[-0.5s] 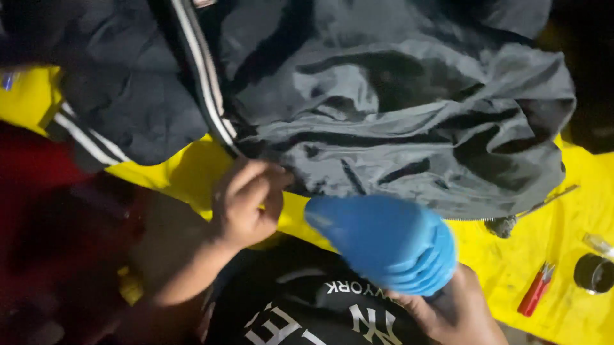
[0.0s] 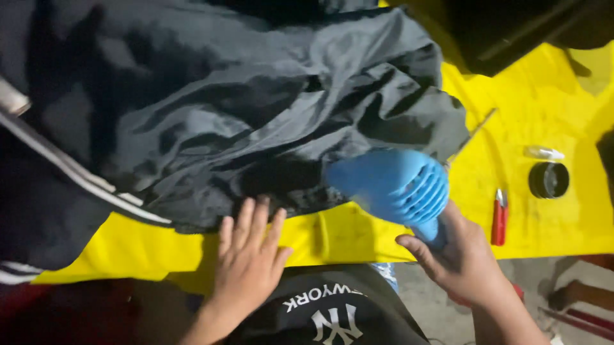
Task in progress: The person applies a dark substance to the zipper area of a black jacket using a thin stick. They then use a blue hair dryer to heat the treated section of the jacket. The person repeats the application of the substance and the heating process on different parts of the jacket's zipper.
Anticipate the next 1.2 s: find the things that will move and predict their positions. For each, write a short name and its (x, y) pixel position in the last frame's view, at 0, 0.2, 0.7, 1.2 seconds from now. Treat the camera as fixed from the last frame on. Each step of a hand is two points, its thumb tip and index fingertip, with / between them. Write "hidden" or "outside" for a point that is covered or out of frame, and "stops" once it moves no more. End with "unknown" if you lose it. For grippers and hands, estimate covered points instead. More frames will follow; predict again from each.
blue hair dryer: (395, 190) (406, 220) (478, 195) (469, 204)
left hand: (291, 250)/(282, 210) (321, 251)/(314, 202) (349, 240)/(340, 189) (316, 236)/(317, 208)
right hand: (400, 249)/(411, 221) (428, 265)/(431, 239) (473, 248)/(490, 217) (486, 254)/(494, 236)

